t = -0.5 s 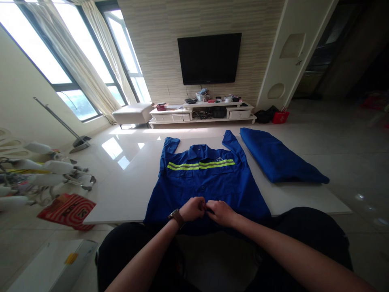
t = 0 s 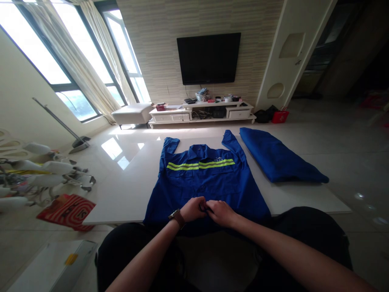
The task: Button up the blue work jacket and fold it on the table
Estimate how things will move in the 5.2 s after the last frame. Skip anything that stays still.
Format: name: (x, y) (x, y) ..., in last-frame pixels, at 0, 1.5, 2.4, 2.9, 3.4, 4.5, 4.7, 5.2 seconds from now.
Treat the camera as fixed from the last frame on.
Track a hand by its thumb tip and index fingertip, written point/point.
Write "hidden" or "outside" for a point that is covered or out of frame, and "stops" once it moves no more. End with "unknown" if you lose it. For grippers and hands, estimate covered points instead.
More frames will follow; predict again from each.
blue work jacket with reflective stripes: (203, 187) (204, 187) (204, 188) (206, 191) (210, 192) stops
left hand: (205, 215)/(205, 209) (205, 212)/(205, 213) (204, 221)/(205, 221) (204, 200)/(205, 193) (206, 195)/(208, 195) (206, 200)/(208, 198) (206, 200)/(208, 199) (209, 201)/(209, 198)
right hand: (208, 211)/(206, 209) (211, 207)/(210, 208) (214, 200)/(214, 202) (220, 212)/(221, 214) (227, 187)/(229, 190) (213, 200)/(211, 200) stops

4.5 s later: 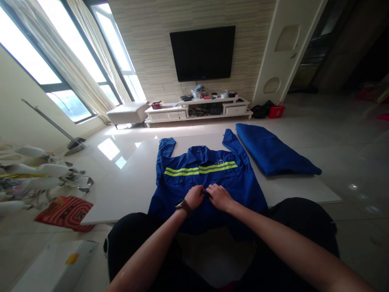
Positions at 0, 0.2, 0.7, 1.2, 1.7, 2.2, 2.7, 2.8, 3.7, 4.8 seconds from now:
blue work jacket with reflective stripes: (204, 191) (204, 190) (204, 190) (205, 190) (205, 190) (205, 191) (207, 194) (207, 196) (206, 203) (206, 203)
left hand: (202, 195)/(205, 194) (203, 196)/(204, 195) (205, 197)/(205, 194) (205, 197)/(204, 195) (204, 195)/(205, 195) (206, 199)/(205, 187) (208, 205)/(208, 204) (208, 209)/(208, 208) (203, 191)/(203, 190) (203, 193)/(203, 192)
right hand: (209, 196)/(207, 195) (209, 196)/(207, 194) (211, 194)/(208, 193) (207, 195)/(207, 194) (208, 195)/(208, 195) (215, 190)/(208, 188) (211, 192)/(210, 189) stops

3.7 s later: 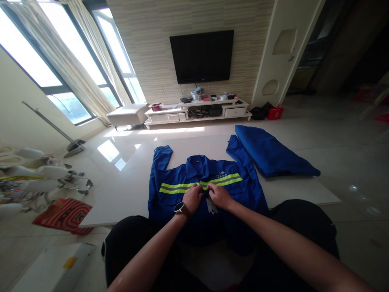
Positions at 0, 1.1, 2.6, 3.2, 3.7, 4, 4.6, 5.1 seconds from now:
left hand: (202, 193)/(203, 192) (203, 195)/(203, 194) (205, 195)/(206, 197) (204, 194)/(204, 192) (204, 197)/(205, 189) stops

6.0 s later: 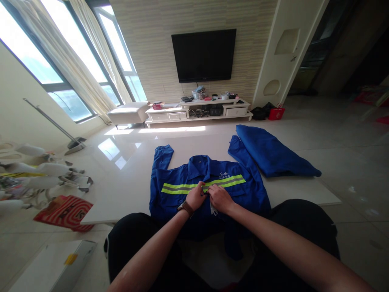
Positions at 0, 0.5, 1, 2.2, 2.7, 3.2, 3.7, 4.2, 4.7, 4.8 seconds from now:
blue work jacket with reflective stripes: (207, 204) (206, 204) (206, 203) (195, 187) (190, 173) (189, 172) (189, 173) (188, 168) stops
left hand: (205, 196)/(206, 186) (205, 196)/(206, 186) (205, 196)/(205, 184) (187, 178)/(183, 168) (180, 156)/(174, 153) (182, 155)/(178, 152) (184, 190)/(181, 179) (191, 189)/(188, 181) (193, 210)/(195, 207) (193, 209)/(195, 207)
right hand: (210, 195)/(208, 195) (211, 191)/(211, 194) (216, 187)/(213, 190) (202, 181)/(204, 170) (196, 158)/(197, 153) (195, 156)/(197, 151) (219, 194)/(214, 184) (199, 194)/(198, 185) (202, 192)/(200, 196) (203, 193)/(201, 194)

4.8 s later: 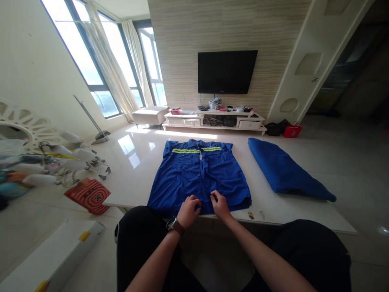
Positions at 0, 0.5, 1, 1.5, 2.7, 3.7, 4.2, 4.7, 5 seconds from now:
right hand: (211, 196)/(208, 197) (206, 200)/(203, 194) (205, 199)/(201, 200) (205, 204)/(199, 204) (204, 208)/(202, 208) (205, 206)/(201, 206) (207, 201)/(206, 203) (205, 205)/(201, 206) (204, 206)/(200, 207)

